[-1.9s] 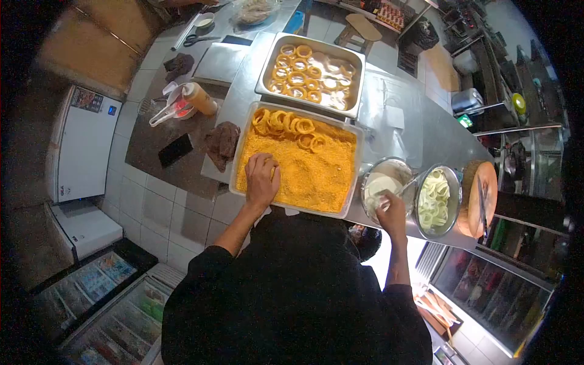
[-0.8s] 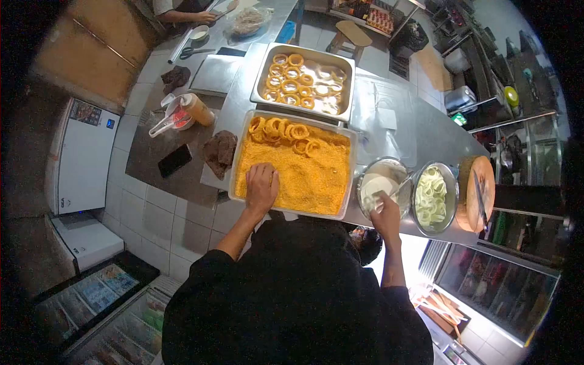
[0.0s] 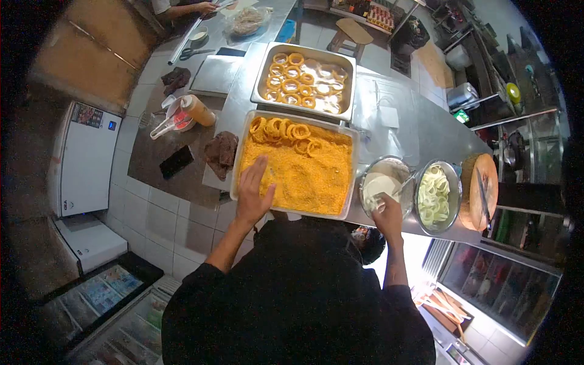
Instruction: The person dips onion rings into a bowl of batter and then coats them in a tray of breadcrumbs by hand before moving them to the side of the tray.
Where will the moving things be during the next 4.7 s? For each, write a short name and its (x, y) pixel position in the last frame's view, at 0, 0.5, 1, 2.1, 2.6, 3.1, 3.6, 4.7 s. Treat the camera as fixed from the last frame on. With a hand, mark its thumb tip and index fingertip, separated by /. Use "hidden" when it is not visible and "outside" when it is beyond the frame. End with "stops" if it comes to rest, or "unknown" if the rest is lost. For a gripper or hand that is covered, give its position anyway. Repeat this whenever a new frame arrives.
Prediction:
onion ring: (375, 202) (372, 201) (378, 197) (372, 203) (373, 199) (372, 200) (375, 193) (320, 178)
left hand: (270, 178)/(267, 157) (231, 270)/(228, 270) (229, 276)/(229, 277) (231, 275)/(231, 275) (234, 275)/(232, 276) (235, 275)/(233, 275) (235, 266)/(232, 266) (313, 202)/(291, 160)
right hand: (376, 208)/(377, 194) (377, 203)/(379, 192) (383, 198)/(385, 189) (376, 205)/(377, 192) (378, 201)/(381, 188) (377, 203)/(380, 189) (377, 198)/(382, 185) (379, 189)/(382, 179)

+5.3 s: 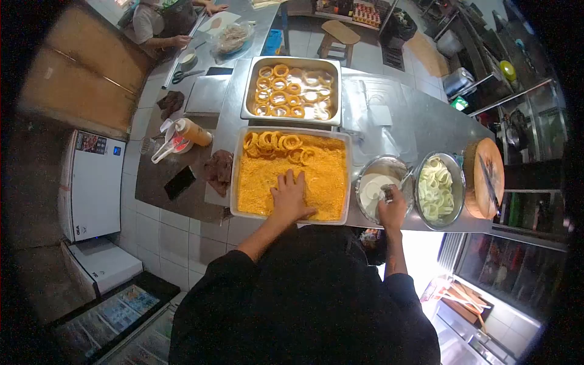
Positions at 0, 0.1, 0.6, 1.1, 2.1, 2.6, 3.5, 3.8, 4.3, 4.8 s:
left hand: (311, 204)/(302, 174) (305, 201)/(297, 176) (320, 174)/(322, 164) (337, 189)/(336, 172) (302, 198)/(296, 179) (295, 205)/(287, 180) (305, 194)/(299, 175) (316, 206)/(314, 189) (314, 201)/(304, 180) (303, 201)/(299, 180)

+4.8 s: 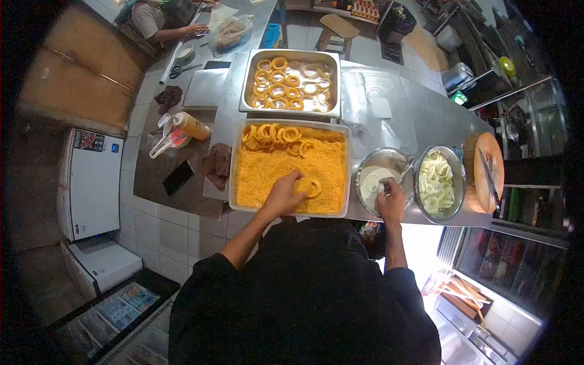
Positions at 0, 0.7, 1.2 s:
left hand: (303, 194)/(299, 173) (313, 200)/(311, 185) (315, 195)/(307, 185)

